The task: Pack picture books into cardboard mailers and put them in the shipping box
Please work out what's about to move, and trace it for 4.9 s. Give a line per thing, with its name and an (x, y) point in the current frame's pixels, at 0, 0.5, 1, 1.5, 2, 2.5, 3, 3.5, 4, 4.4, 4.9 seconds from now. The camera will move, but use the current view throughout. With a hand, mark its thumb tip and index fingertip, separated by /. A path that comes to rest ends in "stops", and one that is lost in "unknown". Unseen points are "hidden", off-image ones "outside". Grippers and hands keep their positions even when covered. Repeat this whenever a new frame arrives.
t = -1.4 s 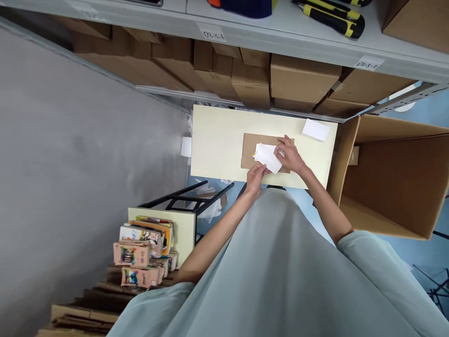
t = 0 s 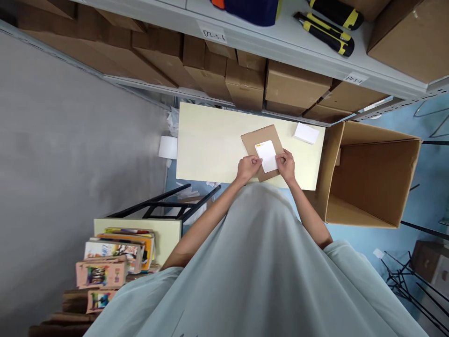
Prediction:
brown cardboard mailer box: (265, 153) (265, 153) (265, 153) (265, 153) (263, 152) (265, 153) (266, 153) (267, 154) (261, 144) (248, 137) (247, 136)
white label sticker: (267, 156) (266, 155) (266, 156) (267, 154) (264, 154) (266, 155) (265, 153) (268, 155) (265, 145) (250, 138) (250, 137)
left hand: (261, 160)/(260, 165) (260, 160)/(259, 165) (261, 158)/(258, 166) (266, 182)/(270, 166) (262, 182)/(269, 172) (261, 161)/(260, 145) (261, 164)/(263, 147) (248, 145)/(244, 134) (235, 149)/(232, 144) (223, 151)/(220, 149) (209, 37)/(205, 5)
right hand: (277, 157)/(275, 159) (276, 155)/(274, 157) (274, 155)/(276, 158) (270, 177)/(267, 166) (266, 157)/(267, 143) (268, 168)/(270, 154) (266, 157)/(269, 143) (272, 175)/(290, 167) unknown

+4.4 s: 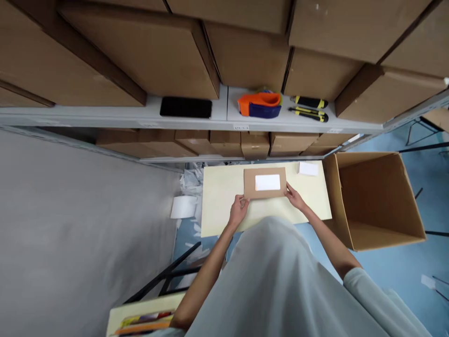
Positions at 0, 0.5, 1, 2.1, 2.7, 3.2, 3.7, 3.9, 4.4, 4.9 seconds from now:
orange and blue tape dispenser: (260, 104) (260, 104) (259, 109) (286, 207) (289, 213) (305, 213) (315, 190) (314, 188) (311, 185) (311, 186)
left hand: (248, 199)/(245, 198) (246, 134)/(242, 120) (252, 134)/(243, 118) (276, 201)/(276, 201) (282, 206)/(280, 207) (275, 206)/(272, 209) (274, 205)/(271, 207) (273, 202)/(271, 203) (271, 194)/(270, 197) (263, 191)/(252, 192)
right hand: (282, 189)/(283, 181) (267, 118)/(268, 108) (259, 119)/(263, 109) (287, 218)/(288, 211) (292, 224)/(293, 218) (308, 223)/(313, 220) (315, 198)/(318, 193) (313, 196)/(316, 191) (309, 193)/(313, 190) (308, 193)/(312, 188)

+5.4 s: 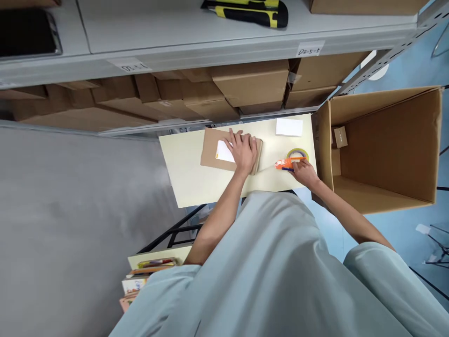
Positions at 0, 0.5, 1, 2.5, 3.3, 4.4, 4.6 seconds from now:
brown cardboard mailer box: (231, 151) (243, 159) (246, 160) (252, 167) (236, 170) (241, 179) (239, 179)
white label sticker: (227, 152) (237, 159) (241, 160) (246, 170) (237, 171) (229, 179) (227, 178)
orange and blue tape dispenser: (293, 161) (289, 178) (285, 151) (314, 165) (275, 179) (271, 161) (274, 164)
left hand: (252, 140)/(252, 139) (264, 164)/(266, 162) (265, 167)/(268, 164) (268, 170)/(260, 147) (234, 156)/(216, 151) (254, 172)/(239, 155) (254, 172)/(238, 155)
right hand: (287, 171)/(293, 167) (293, 182)/(293, 180) (290, 157)/(289, 155) (314, 172)/(313, 167) (279, 185)/(276, 181) (277, 166)/(271, 161) (275, 172)/(274, 163)

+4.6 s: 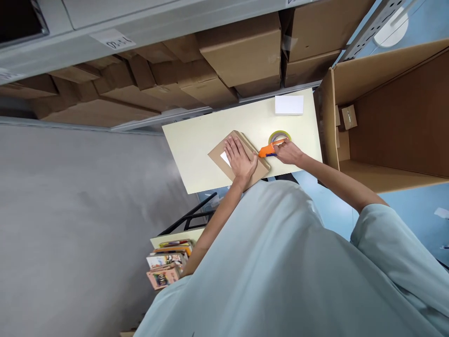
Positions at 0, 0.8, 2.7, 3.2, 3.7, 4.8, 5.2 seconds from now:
brown cardboard mailer box: (239, 160) (207, 173) (229, 155) (217, 151) (204, 150) (189, 166) (209, 163)
white label sticker: (227, 159) (203, 170) (227, 154) (216, 149) (201, 149) (186, 170) (204, 164)
orange and blue tape dispenser: (275, 145) (199, 55) outside stops
left hand: (254, 153)/(237, 137) (198, 94)/(193, 56) (241, 175)/(238, 170) (237, 168)/(236, 161) (240, 172)/(239, 169) (209, 141)/(204, 134) (217, 135)/(219, 134)
right hand: (276, 153)/(276, 145) (211, 80)/(215, 64) (250, 165)/(258, 151) unknown

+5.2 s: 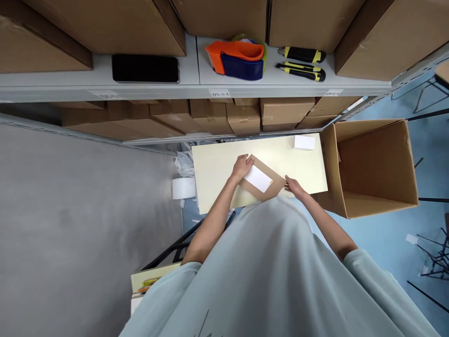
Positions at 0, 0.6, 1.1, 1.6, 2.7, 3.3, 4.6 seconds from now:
brown cardboard mailer box: (262, 179) (269, 166) (269, 171) (269, 169) (373, 172) (355, 175) (344, 163)
white label sticker: (258, 179) hidden hidden hidden (380, 165) (361, 173) hidden
left hand: (253, 158)/(252, 158) (251, 169)/(248, 163) (255, 173)/(249, 165) (252, 180)/(251, 172) (370, 170)/(363, 158) (355, 169)/(353, 163) (344, 173)/(341, 171)
right hand: (285, 173)/(280, 179) (290, 171)/(292, 160) (279, 179)/(278, 168) (286, 185)/(290, 172) (385, 189)/(377, 184) (357, 185)/(354, 186) (348, 167)/(345, 170)

